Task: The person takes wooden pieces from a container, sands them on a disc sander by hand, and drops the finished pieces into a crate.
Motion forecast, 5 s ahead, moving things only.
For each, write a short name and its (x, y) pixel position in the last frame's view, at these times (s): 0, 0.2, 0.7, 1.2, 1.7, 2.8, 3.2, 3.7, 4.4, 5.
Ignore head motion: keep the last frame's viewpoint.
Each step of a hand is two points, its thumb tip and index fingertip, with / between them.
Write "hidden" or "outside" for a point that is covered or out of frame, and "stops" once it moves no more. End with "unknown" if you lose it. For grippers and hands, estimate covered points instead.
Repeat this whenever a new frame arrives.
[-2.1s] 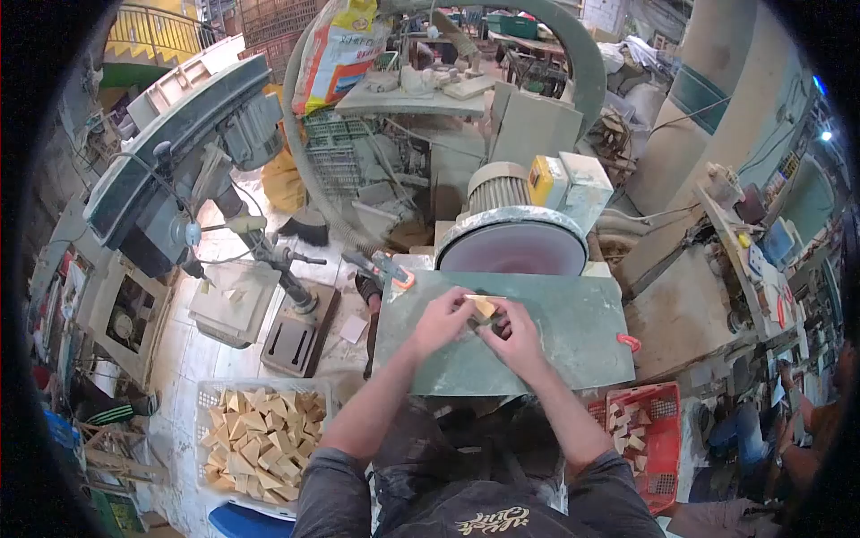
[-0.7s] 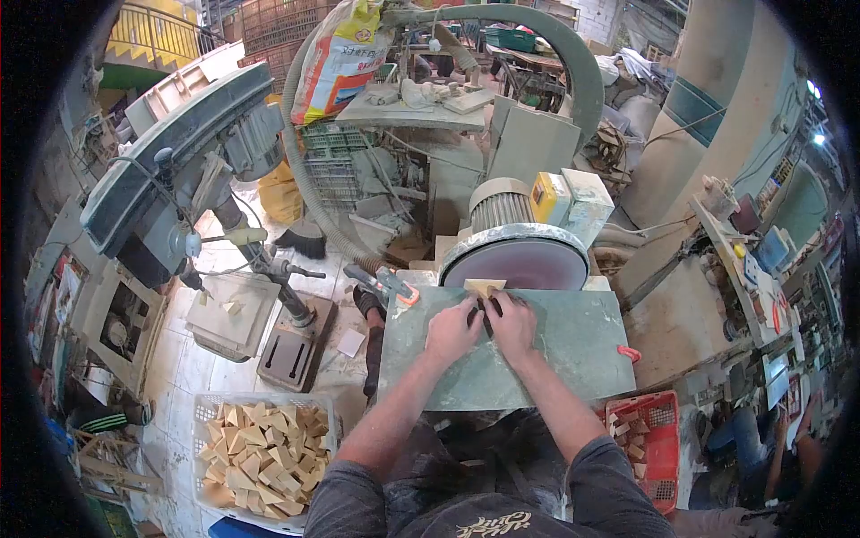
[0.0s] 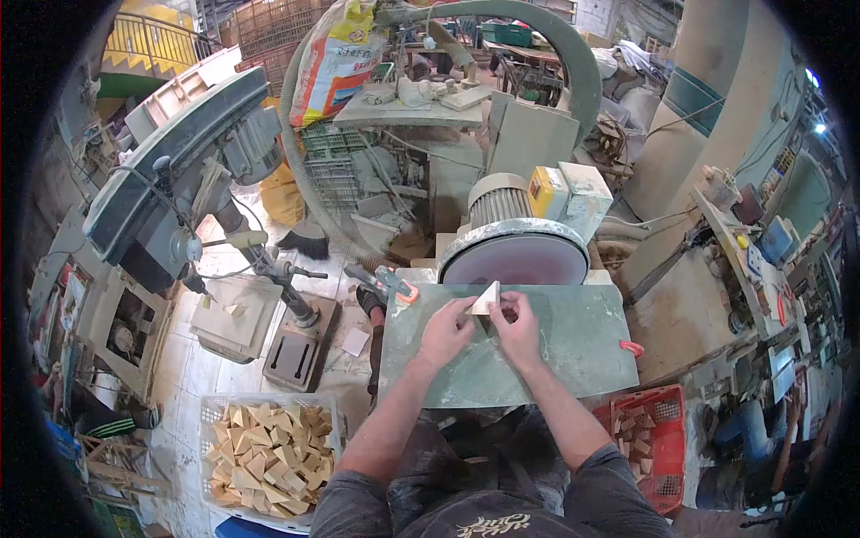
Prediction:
triangular wooden block: (486, 299) (483, 298) (479, 283) (483, 283) (476, 290) (481, 288) (481, 284) (477, 283) (475, 301) (491, 285)
left hand: (476, 317)/(476, 301) (464, 308)/(464, 295) (469, 304)/(464, 287) (472, 311)/(473, 294) (450, 290)/(451, 288) (472, 305)/(468, 290) (473, 310)/(472, 289) (468, 305)/(465, 290) (465, 311)/(458, 291) (486, 303)/(478, 293)
right hand: (491, 307)/(501, 294) (491, 308)/(498, 295) (485, 299)/(490, 287) (490, 298)/(493, 286) (477, 310)/(481, 302) (492, 308)/(493, 295) (489, 306)/(490, 295) (485, 303)/(486, 292) (497, 310)/(498, 297) (494, 309)/(500, 286)

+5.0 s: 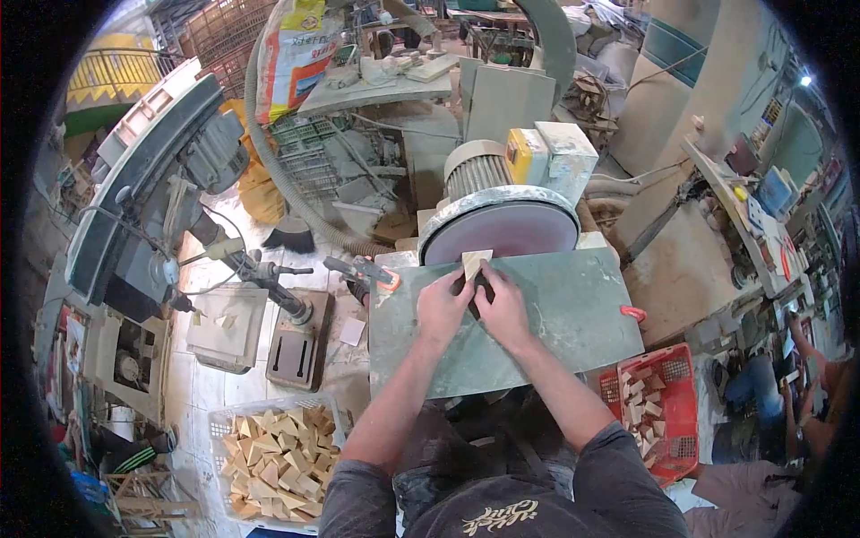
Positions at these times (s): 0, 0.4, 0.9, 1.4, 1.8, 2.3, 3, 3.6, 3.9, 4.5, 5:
triangular wooden block: (474, 262) (471, 261) (472, 261) (482, 275) (468, 265) (474, 261) (459, 273) (464, 268) (462, 263) (461, 263) (455, 263)
left hand: (471, 282)/(463, 271) (468, 282)/(462, 271) (467, 281)/(462, 275) (464, 285)/(460, 279) (456, 278)/(453, 268) (468, 291)/(464, 273) (448, 282)/(438, 272) (463, 285)/(448, 269) (458, 282)/(452, 270) stops
right hand: (481, 287)/(485, 262) (479, 289)/(481, 261) (480, 290)/(479, 260) (491, 282)/(501, 258) (474, 281)/(485, 267) (477, 276)/(487, 266) (470, 283)/(474, 275) (479, 292)/(475, 266) (476, 288)/(473, 262) stops

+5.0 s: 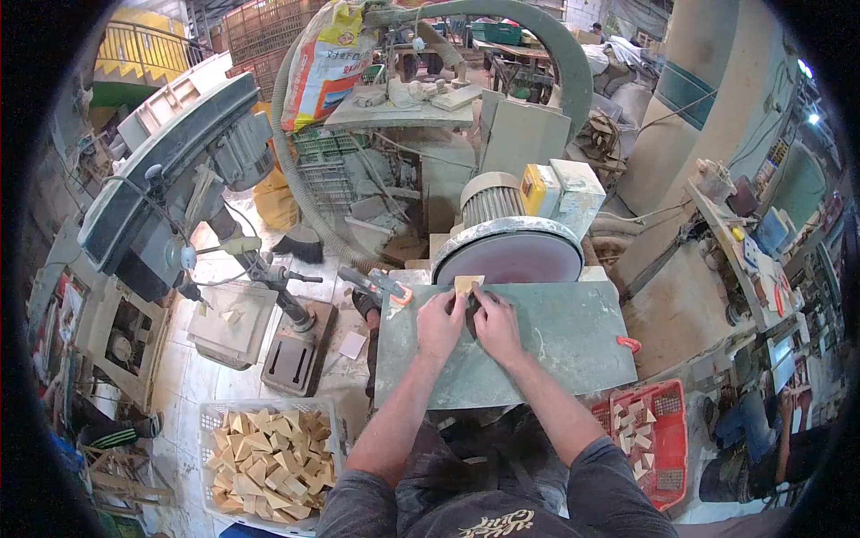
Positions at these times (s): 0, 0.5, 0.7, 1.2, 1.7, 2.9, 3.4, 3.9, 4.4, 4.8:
triangular wooden block: (466, 284) (476, 308) (478, 311) (480, 308) (484, 309) (487, 284) (470, 287) (486, 285) (486, 293) (498, 301)
left hand: (463, 302)/(460, 296) (465, 320)/(469, 297) (463, 320)/(467, 296) (465, 317)/(464, 286) (472, 317)/(470, 295) (476, 315)/(477, 292) (460, 309)/(459, 291) (478, 306)/(474, 290) (473, 307)/(470, 296) (484, 312)/(484, 304)
right hand: (482, 309)/(477, 286) (489, 326)/(496, 294) (487, 327)/(490, 302) (488, 327)/(494, 305) (493, 318)/(497, 302) (494, 302)/(499, 294) (479, 305)/(481, 296) (495, 306)/(498, 284) (503, 302)/(506, 289) (495, 311)/(506, 288)

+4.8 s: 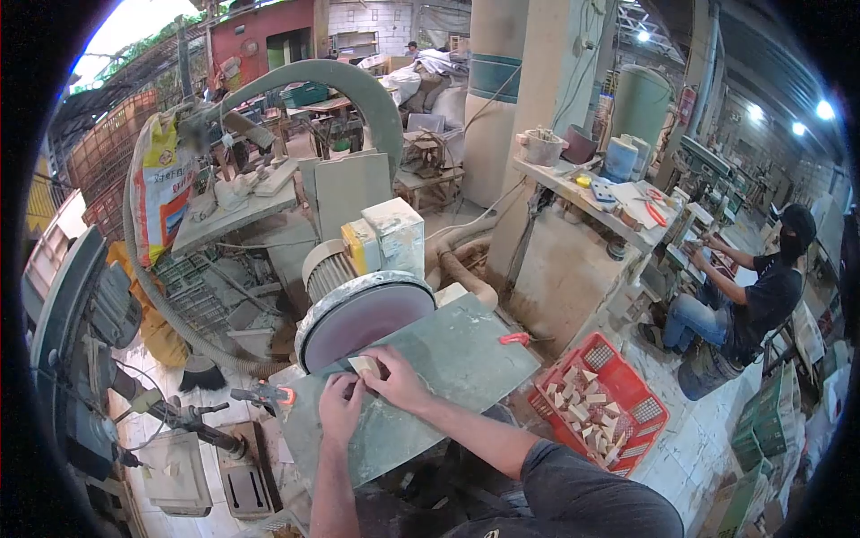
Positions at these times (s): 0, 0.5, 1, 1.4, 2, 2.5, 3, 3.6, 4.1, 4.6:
triangular wooden block: (364, 366) (350, 357) (351, 355) (349, 356) (347, 373) (348, 372) (342, 360) (340, 360) (343, 368) (347, 366)
left hand: (357, 381)/(355, 373) (356, 380)/(348, 366) (358, 380)/(352, 374) (356, 380)/(351, 373) (333, 378)/(334, 377) (340, 385)/(336, 379) (333, 376)/(330, 371) (332, 375)/(329, 371) (332, 379)/(331, 376) (336, 384)/(329, 377)

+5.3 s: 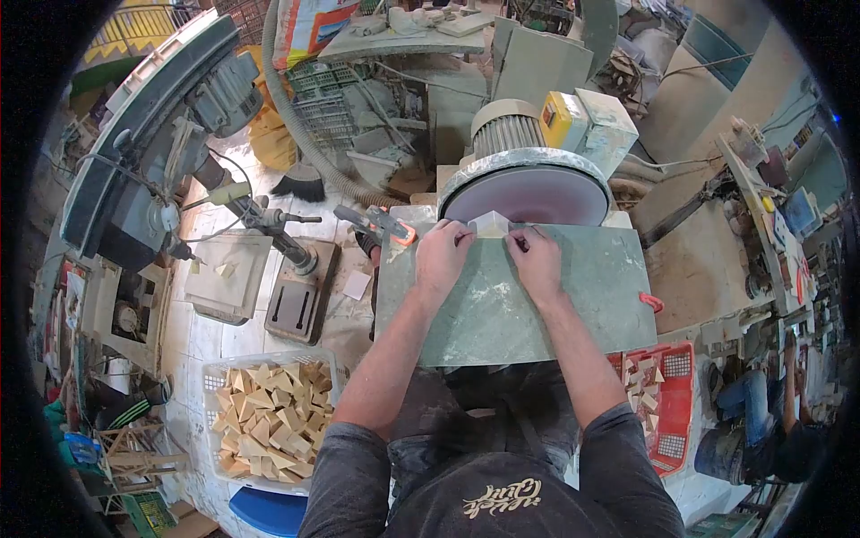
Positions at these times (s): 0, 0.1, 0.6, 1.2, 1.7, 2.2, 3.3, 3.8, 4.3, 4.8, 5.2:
triangular wooden block: (490, 225) (490, 224) (492, 236) (494, 243) (619, 279) (683, 362) hidden hidden hidden hidden hidden
triangular wooden block: hidden hidden hidden hidden hidden hidden hidden hidden hidden (329, 447) (319, 386)
left hand: (470, 238)/(466, 233) (471, 238)/(466, 232) (474, 250)/(472, 240) (476, 244)/(474, 236) (471, 246)/(472, 247) (469, 247)/(470, 250) (471, 257)/(471, 259) (280, 414)/(288, 417) (341, 466)/(340, 463) (332, 457)/(328, 456) (310, 393)/(307, 360)
right hand: (510, 239)/(514, 238) (509, 239)/(513, 237) (503, 254)/(512, 240) (498, 265)/(505, 234) (616, 295)/(628, 269) (699, 369)/(699, 353) (664, 464)/(663, 458) (599, 342)/(600, 339) (592, 348)/(591, 344) (591, 353)/(592, 345) (483, 419)/(475, 402)

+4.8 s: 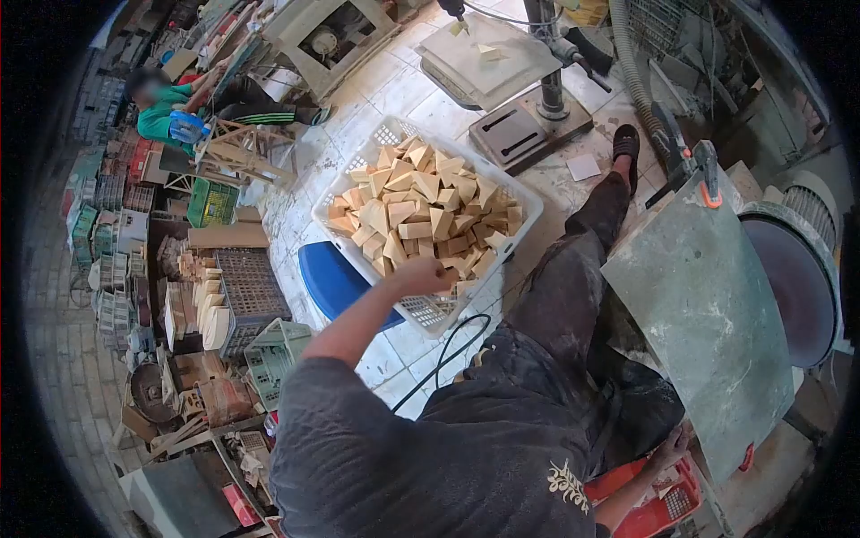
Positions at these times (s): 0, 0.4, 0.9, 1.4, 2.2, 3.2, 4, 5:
triangular wooden block: (449, 277) (538, 240) (753, 300) (769, 276) (769, 274) (767, 269) (768, 293) (769, 280)
left hand: (443, 288)/(438, 283) (527, 241)/(547, 205) (737, 281)/(743, 266) (751, 285)/(758, 271) (748, 281)/(763, 269) (750, 278)/(753, 263) (749, 279)/(753, 269) (747, 293)/(763, 275)
right hand: (679, 428)/(684, 423) (616, 408)/(626, 388) (749, 320)/(766, 312) (758, 296)/(766, 292) (761, 293)/(768, 288) (752, 299)/(771, 281) (768, 317)/(785, 313) (761, 293)/(769, 298)

